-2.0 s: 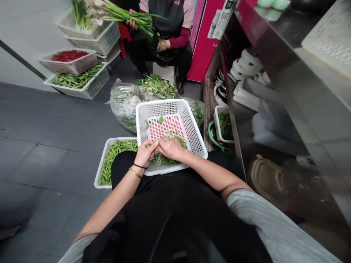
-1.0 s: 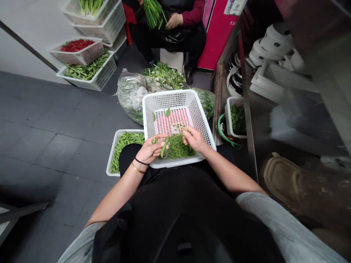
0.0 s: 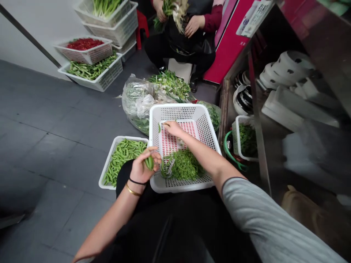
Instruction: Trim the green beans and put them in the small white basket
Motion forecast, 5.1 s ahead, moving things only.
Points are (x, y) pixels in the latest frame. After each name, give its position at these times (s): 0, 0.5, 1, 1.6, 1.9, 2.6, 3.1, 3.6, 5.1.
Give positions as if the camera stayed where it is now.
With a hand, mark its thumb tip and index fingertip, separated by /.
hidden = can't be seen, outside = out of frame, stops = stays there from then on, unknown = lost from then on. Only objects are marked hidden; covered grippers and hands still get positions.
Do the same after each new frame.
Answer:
handful of green beans: (150, 161) (157, 165) (175, 158) (176, 168) (168, 171) (154, 159) (157, 164) (158, 169) (171, 181)
green bean pod: (160, 128) (158, 144) (180, 161) hidden hidden hidden hidden hidden hidden
short green bean pod: (174, 124) (174, 124) (174, 124) (174, 124) (174, 124) (174, 124) (172, 131) (171, 139) hidden
left hand: (151, 154)/(156, 152) (165, 157)/(164, 159) (185, 160)/(178, 158) (183, 168)/(180, 168) (178, 170)/(180, 168) (155, 151)/(157, 148) (167, 155)/(165, 157) (169, 160)/(167, 159) (182, 185)/(182, 182)
right hand: (165, 128)/(165, 130) (158, 137)/(159, 140) (178, 160)/(180, 156) (190, 163)/(190, 168) (188, 163)/(188, 158) (175, 134)/(182, 136) (172, 136)/(176, 140) (176, 143)/(178, 146) (186, 179)/(186, 178)

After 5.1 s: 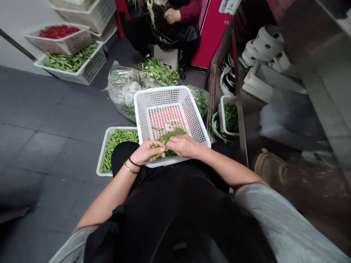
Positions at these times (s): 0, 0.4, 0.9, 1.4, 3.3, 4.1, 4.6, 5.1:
large white perforated basket: (170, 123) (170, 123) (170, 123) (170, 123) (176, 129) (201, 97) (201, 58) (145, 27)
small white basket of green beans: (116, 148) (116, 148) (116, 148) (116, 148) hidden (115, 131) stops
pile of green bean trimmings: (172, 139) (172, 139) (172, 139) (172, 139) (172, 147) (191, 115) (185, 84) (157, 65)
handful of green beans: (155, 151) (134, 138) (138, 142) (150, 146) hidden hidden hidden hidden
thin green bean pod: (158, 129) (158, 129) (158, 126) (160, 145) hidden hidden hidden hidden
left hand: (165, 153)/(166, 151) (136, 131)/(138, 132) (147, 136)/(145, 136) (158, 138)/(156, 141) unknown
right hand: (169, 148)/(170, 149) (172, 143)/(172, 143) (162, 129)/(162, 128) (164, 150)/(169, 148) (195, 129)/(201, 122) (220, 114)/(221, 113) (208, 84)/(211, 82) (177, 64)/(177, 64)

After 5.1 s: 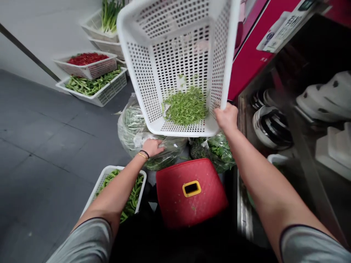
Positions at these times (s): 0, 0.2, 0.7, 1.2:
large white perforated basket: (178, 62) (154, 61) (99, 66) (87, 82)
pile of green bean trimmings: (186, 106) (179, 102) (160, 115) (156, 126)
right hand: (216, 109)/(214, 108) (208, 99)/(205, 96) (191, 89)/(188, 76) (183, 94)/(179, 81)

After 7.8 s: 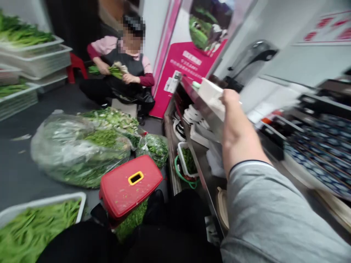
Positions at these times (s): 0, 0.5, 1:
small white basket of green beans: (38, 232) (36, 245) (34, 255)

